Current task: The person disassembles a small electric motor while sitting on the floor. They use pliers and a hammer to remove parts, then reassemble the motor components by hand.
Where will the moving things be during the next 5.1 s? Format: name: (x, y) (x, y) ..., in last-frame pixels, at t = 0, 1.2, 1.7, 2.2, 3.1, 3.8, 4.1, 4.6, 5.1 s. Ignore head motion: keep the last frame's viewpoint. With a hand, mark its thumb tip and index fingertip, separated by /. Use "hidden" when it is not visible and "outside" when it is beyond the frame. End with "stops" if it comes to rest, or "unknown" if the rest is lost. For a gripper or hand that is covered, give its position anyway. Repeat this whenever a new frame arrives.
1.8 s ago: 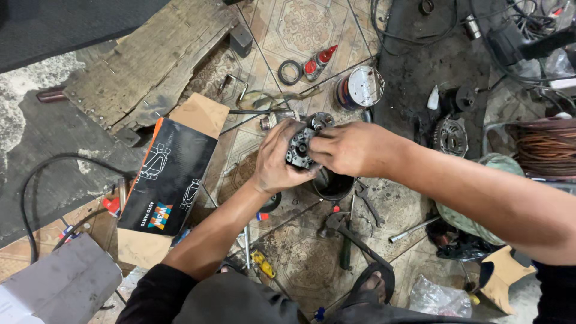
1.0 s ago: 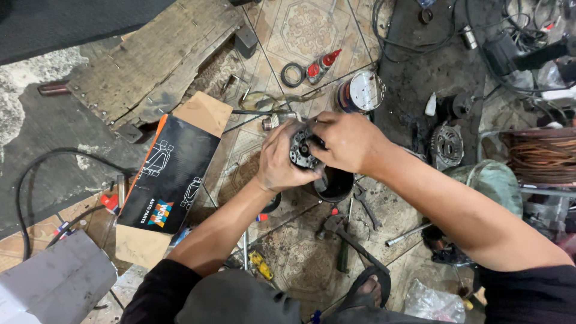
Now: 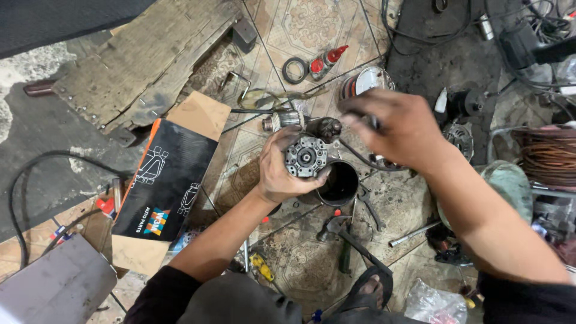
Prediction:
starter motor body with brush holder: (306, 157) (312, 159) (311, 159) (309, 159) (323, 167) (337, 174) (335, 175) (329, 171) (329, 174)
left hand: (325, 167)/(293, 136) (324, 180)/(301, 133) (323, 181)/(300, 133) (318, 182)/(291, 132) (314, 194)/(280, 122) (349, 197)/(304, 154) (347, 188)/(305, 154) (341, 188)/(304, 153) (337, 189)/(300, 151)
right hand: (346, 123)/(347, 109) (349, 148)/(350, 137) (349, 152)/(344, 139) (350, 162)/(347, 150) (357, 157)/(348, 144) (375, 190)/(374, 178) (373, 194)/(371, 179) (360, 188)/(360, 170) (363, 223)/(368, 194)

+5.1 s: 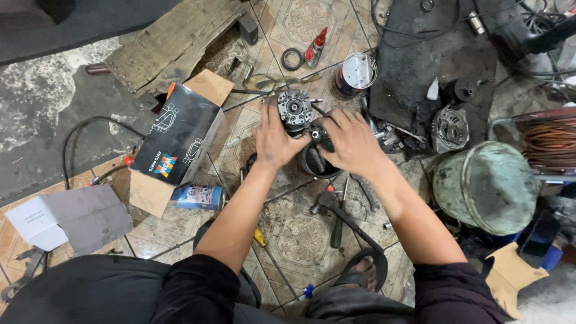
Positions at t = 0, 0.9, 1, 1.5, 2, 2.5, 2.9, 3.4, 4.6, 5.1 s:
round metal motor end cap: (252, 163) (252, 163) (252, 163) (252, 163) (252, 163) (252, 163) (252, 163) (252, 163) (252, 163) (266, 165)
left hand: (308, 134)/(274, 95) (306, 134)/(272, 96) (304, 135)/(273, 98) (304, 133)/(272, 98) (308, 131)/(271, 94) (318, 126)/(296, 90) (318, 126)/(291, 90) (311, 135)/(282, 94) (291, 139)/(272, 99) (278, 179)/(258, 142)
right hand: (322, 151)/(322, 122) (308, 135)/(310, 141) (312, 135)/(313, 135) (314, 121)/(313, 122) (313, 117)/(311, 112) (324, 113)/(325, 109) (324, 115)/(327, 109) (320, 120)/(322, 110) (288, 134)/(297, 84) (307, 120)/(320, 70)

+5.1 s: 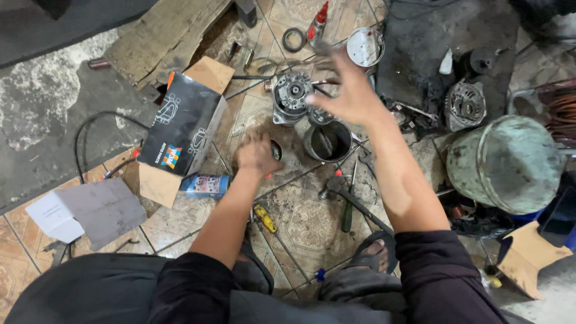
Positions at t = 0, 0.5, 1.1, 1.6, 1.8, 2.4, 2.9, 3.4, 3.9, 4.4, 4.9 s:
starter motor body with brush holder: (292, 95) (292, 95) (292, 95) (292, 95) (292, 95) (292, 95) (292, 95) (292, 95) (292, 95) (292, 95) (301, 104)
round metal motor end cap: (271, 151) (229, 74) (246, 53) (301, 24) (311, 16) (398, 20) (384, 38) (386, 67) (379, 67) (378, 60) (389, 69)
left hand: (284, 165)/(262, 129) (197, 49)/(206, 59) (188, 50)/(214, 46) (237, 55)/(257, 38) (245, 57)/(269, 38) (279, 36)/(306, 26) (272, 43)/(300, 38) (277, 63)/(305, 55) (270, 55)/(302, 52) (314, 96)/(290, 41) (309, 116)/(335, 66)
right hand: (308, 102)/(319, 47) (428, 47)/(425, 33) (384, 70)/(387, 38) (375, 68)/(382, 50) (384, 52)/(399, 27) (331, 95)/(318, 53) (311, 104)/(302, 71) (336, 105)/(323, 78) (328, 111)/(320, 91) (369, 79)/(375, 38) (327, 118)/(340, 93)

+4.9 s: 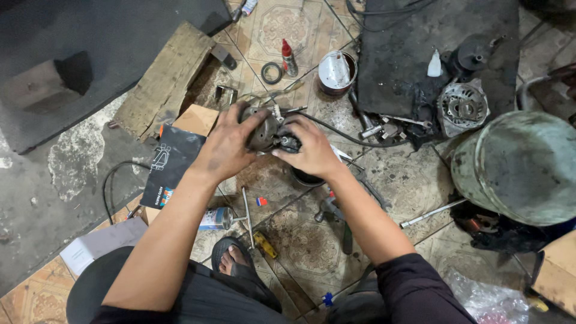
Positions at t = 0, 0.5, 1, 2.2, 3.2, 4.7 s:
round metal motor end cap: (259, 128) (264, 123) (267, 124) (248, 130) (244, 131) (250, 131)
claw hammer with dark handle: (337, 212) (337, 212) (337, 212) (328, 224) (237, 133) (270, 210)
left hand: (254, 157)/(266, 110) (260, 149)/(276, 107) (265, 147)/(277, 111) (236, 161)/(233, 116) (237, 149)/(233, 116) (250, 142)/(244, 111)
right hand: (276, 155)/(285, 130) (277, 149)/(287, 131) (281, 148)/(289, 130) (335, 228)/(341, 209) (279, 145)/(286, 135) (283, 190)/(287, 188)

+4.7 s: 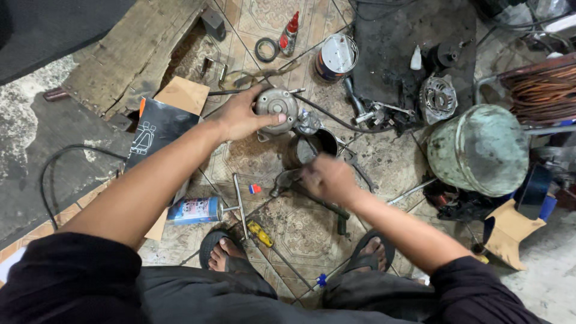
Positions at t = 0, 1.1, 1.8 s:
starter motor body with brush holder: (282, 121) (273, 133) (268, 132)
round metal motor end cap: (276, 110) (270, 130) (267, 130)
claw hammer with dark handle: (311, 193) (296, 186) (296, 186)
pair of long silver bolts: (343, 146) (334, 101) (305, 126)
left hand: (283, 121)/(264, 87) (277, 157)/(264, 101) (272, 159)/(261, 102)
right hand: (307, 173)/(311, 172) (327, 105)/(325, 95) (293, 130)/(297, 122)

